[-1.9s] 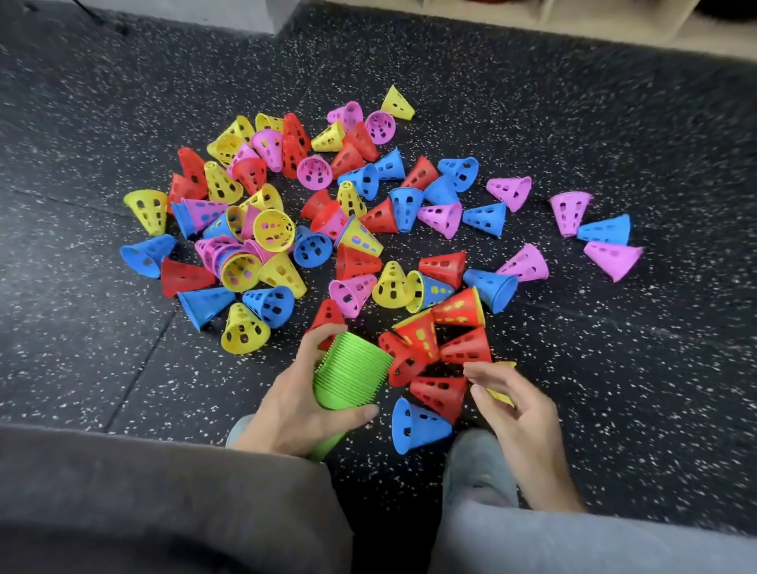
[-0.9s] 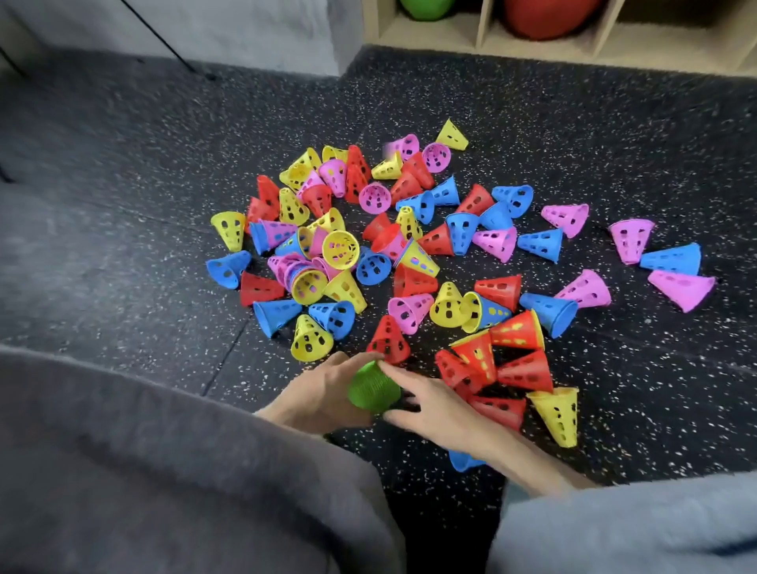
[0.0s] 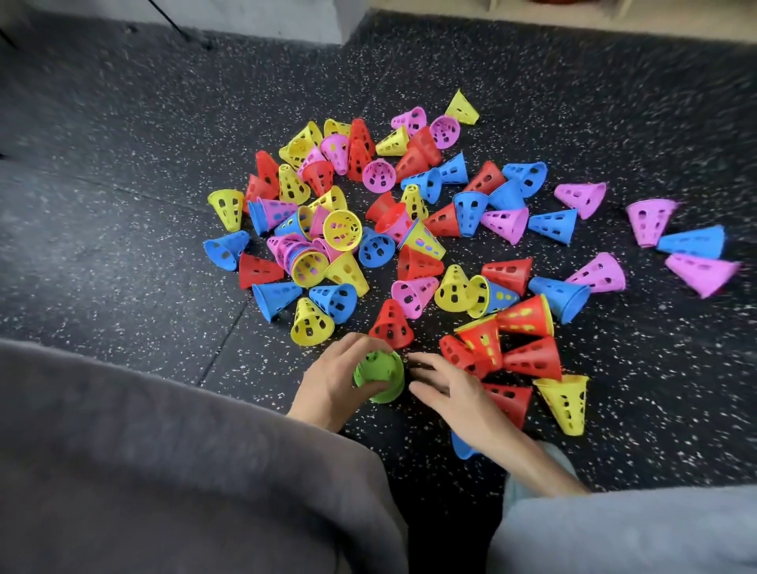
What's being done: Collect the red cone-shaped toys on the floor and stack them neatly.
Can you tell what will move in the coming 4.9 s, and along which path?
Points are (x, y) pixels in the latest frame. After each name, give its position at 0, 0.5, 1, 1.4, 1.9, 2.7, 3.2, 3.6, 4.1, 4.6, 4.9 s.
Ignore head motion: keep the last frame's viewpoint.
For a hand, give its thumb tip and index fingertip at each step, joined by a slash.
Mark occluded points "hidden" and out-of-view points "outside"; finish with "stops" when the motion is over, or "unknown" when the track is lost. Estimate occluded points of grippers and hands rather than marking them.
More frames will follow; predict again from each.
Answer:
red plastic cone: (392, 325) (392, 325) (392, 325) (395, 318) (441, 271) (490, 329) (521, 380) (509, 373) (476, 399) (469, 398) (467, 399)
red plastic cone: (460, 354) (460, 354) (460, 354) (461, 361) (474, 331) (500, 340) hidden hidden hidden hidden hidden
left hand: (390, 385)/(388, 350) (392, 318)/(397, 307) (410, 322)/(414, 314) (399, 321)/(403, 311) (438, 287)/(389, 230) (480, 349)/(452, 316) (512, 410)/(501, 340) (504, 398)/(499, 338) (478, 415)/(458, 362) (474, 414)/(457, 360) (469, 415)/(459, 349)
right hand: (413, 386)/(405, 354) (464, 368)/(453, 348) (468, 374)/(459, 353) (474, 364)/(467, 353) (493, 344)/(509, 319) (513, 354)/(524, 318) (531, 391)/(524, 369) (534, 381)/(521, 364) (526, 405)/(518, 375) (523, 420)/(521, 396) (529, 414)/(545, 381)

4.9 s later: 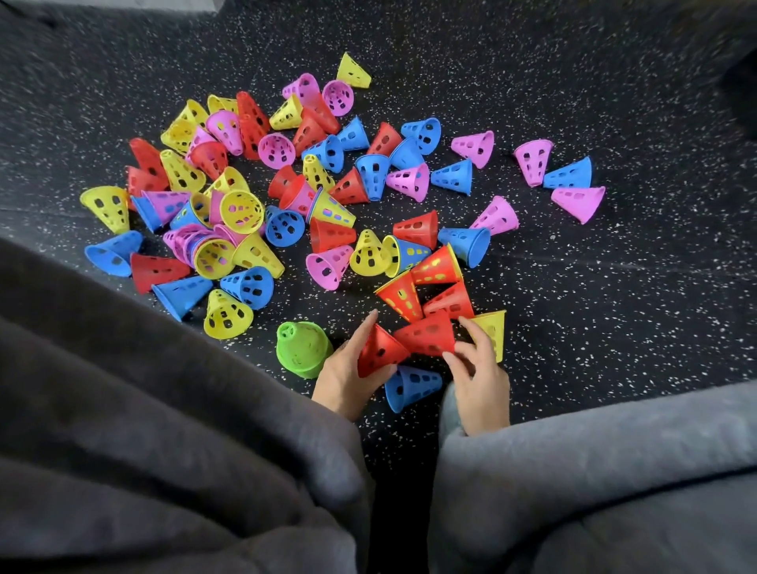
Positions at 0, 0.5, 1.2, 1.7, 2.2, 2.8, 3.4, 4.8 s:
red plastic cone: (380, 350) (394, 356) (374, 368) stops
red plastic cone: (450, 302) (450, 302) (450, 302) (455, 308) (392, 339) hidden hidden hidden
red plastic cone: (436, 266) (436, 266) (436, 266) (436, 266) (436, 266) (436, 266) (427, 265) (395, 319)
yellow plastic cone: hidden hidden hidden hidden hidden hidden (446, 248) (431, 295)
left hand: (394, 368)/(375, 308) (407, 375)/(396, 314) (392, 383)/(367, 337) (388, 381)/(365, 335) (389, 382)/(365, 336) (394, 384)/(377, 333) (390, 383)/(368, 334) (388, 379)/(367, 332)
right hand: (447, 354)/(456, 321) (429, 375)/(419, 343) (457, 323)/(451, 300) (478, 311)/(460, 299) (413, 342)/(402, 320) (408, 372)/(386, 349) (451, 287)/(437, 263) (433, 312)/(423, 303)

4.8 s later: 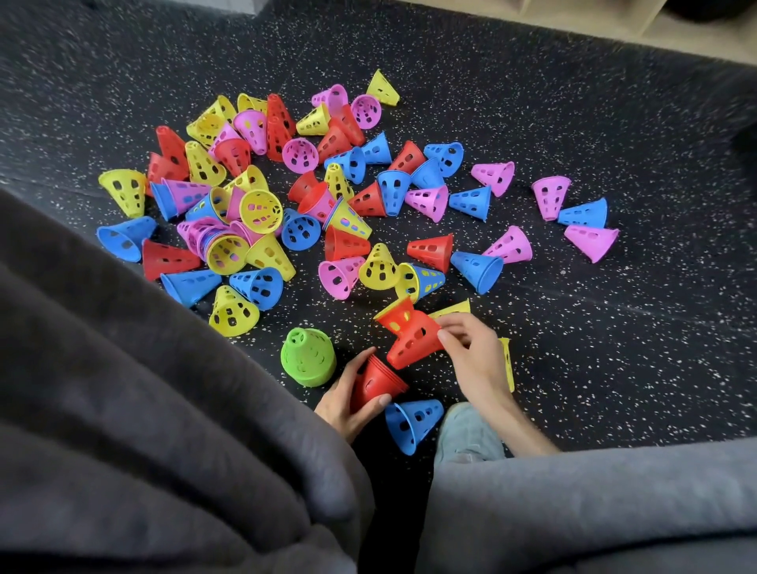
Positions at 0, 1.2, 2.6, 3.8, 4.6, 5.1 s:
red plastic cone: (377, 383) (376, 381) (377, 379) (372, 376) (379, 374) (425, 343)
left hand: (392, 397)/(374, 347) (389, 393)/(371, 345) (388, 392)/(370, 346) (384, 392)/(364, 345) (385, 388)/(372, 342) (402, 277)/(401, 247)
right hand: (443, 334)/(434, 324) (411, 336)/(390, 313) (397, 339)/(400, 290) (401, 373)/(391, 372) (391, 391)/(400, 384) (437, 363)/(442, 356)

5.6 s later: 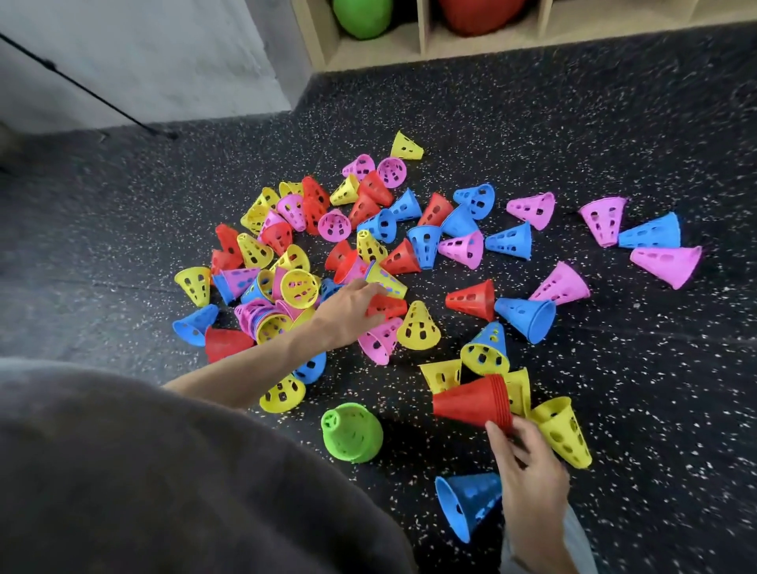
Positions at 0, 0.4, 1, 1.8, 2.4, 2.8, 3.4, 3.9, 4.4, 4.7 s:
red plastic cone: (473, 401) (476, 402) (508, 356) (539, 180) hidden hidden (394, 506) (400, 405) (422, 394) (419, 393)
red plastic cone: (387, 308) (382, 314) (434, 273) (496, 190) hidden hidden hidden hidden hidden hidden
left hand: (385, 314)/(382, 291) (375, 331)/(372, 301) (433, 294)/(414, 266) (552, 224)/(494, 154) unknown
right hand: (486, 429)/(493, 422) (486, 430)/(493, 424) (512, 388)/(519, 406) (592, 219)/(584, 208) unknown

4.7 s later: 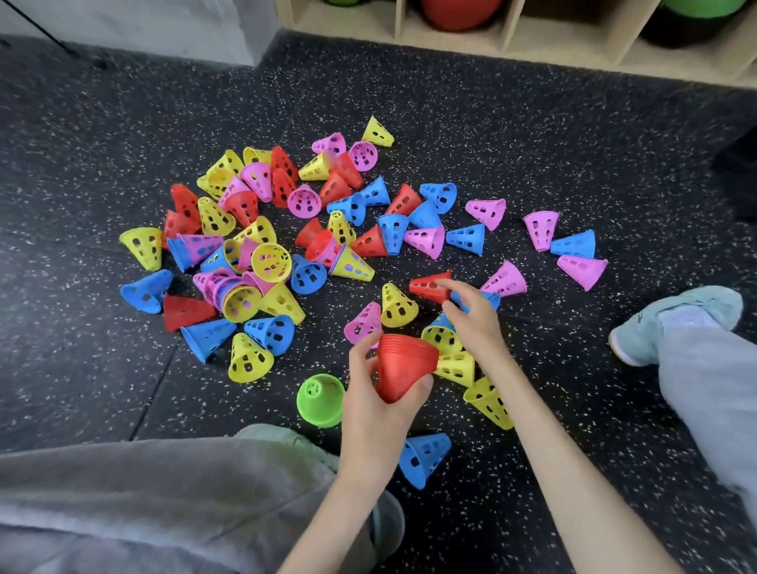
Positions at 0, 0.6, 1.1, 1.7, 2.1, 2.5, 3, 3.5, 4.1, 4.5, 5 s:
red plastic cone: (405, 365) (387, 366) (355, 362) (358, 367) (400, 336) (403, 333) (413, 323) (405, 321) (363, 323) (320, 353) (290, 359)
red plastic cone: (431, 286) (418, 277) (369, 290) hidden hidden hidden hidden hidden hidden hidden hidden
red plastic cone: (323, 249) (323, 249) (323, 249) (323, 249) (323, 249) (323, 249) (322, 248) (317, 262) (307, 353) (309, 354) hidden
left hand: (432, 379)/(388, 334) (415, 380)/(370, 334) (385, 369)/(331, 328) (388, 384)/(340, 320) (407, 361)/(394, 283) (321, 277)/(316, 256) (319, 261)/(320, 238) (323, 246)/(328, 240) (318, 341)/(323, 344) (315, 343)/(307, 312) (277, 320)/(272, 299)
right hand: (448, 303)/(435, 282) (442, 282)/(428, 268) (397, 284)/(371, 272) (377, 356)/(358, 337) (418, 350)/(423, 303) (416, 341)/(433, 308) (422, 337)/(437, 305) (416, 330)/(432, 301) (371, 338)/(384, 298) (336, 357)/(338, 320) (305, 376)/(315, 332)

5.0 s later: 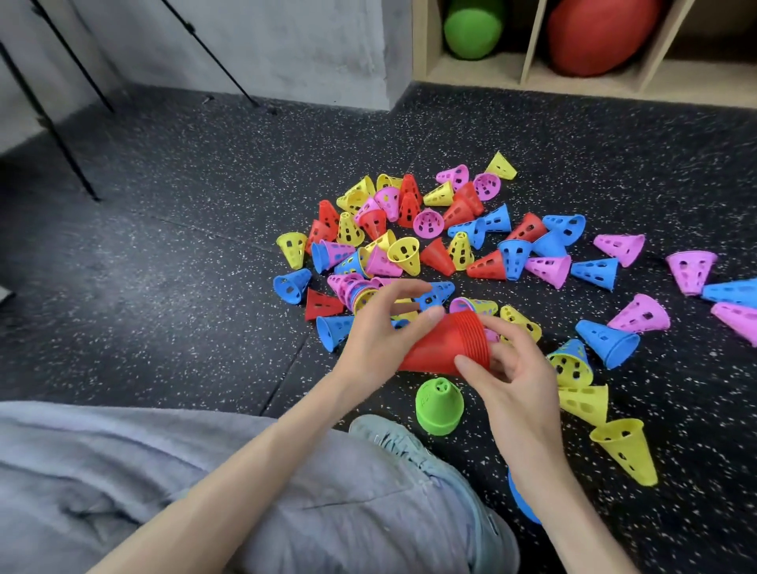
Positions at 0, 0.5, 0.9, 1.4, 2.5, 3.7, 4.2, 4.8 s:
red plastic cone: (446, 343) (450, 355) (450, 356) (481, 337) (479, 340) (430, 322) (431, 326) (405, 310)
red plastic cone: (323, 305) (323, 305) (324, 304) (389, 262) (457, 345) hidden hidden hidden
red plastic cone: (487, 266) (487, 266) (487, 266) (487, 266) (487, 266) (487, 266) (479, 274) (418, 256)
left hand: (437, 307)/(430, 290) (329, 313)/(324, 309) (331, 316)/(329, 314) (375, 254)/(378, 235) (483, 333)/(484, 295) (460, 331)/(432, 297) (460, 335)/(433, 300) (432, 315)/(394, 278)
right hand: (457, 362)/(474, 321) (461, 373)/(477, 333) (461, 374)/(479, 330) (497, 356)/(517, 313) (500, 353)/(504, 304) (508, 278)/(493, 267) (496, 269)/(487, 260) (435, 240)/(426, 225)

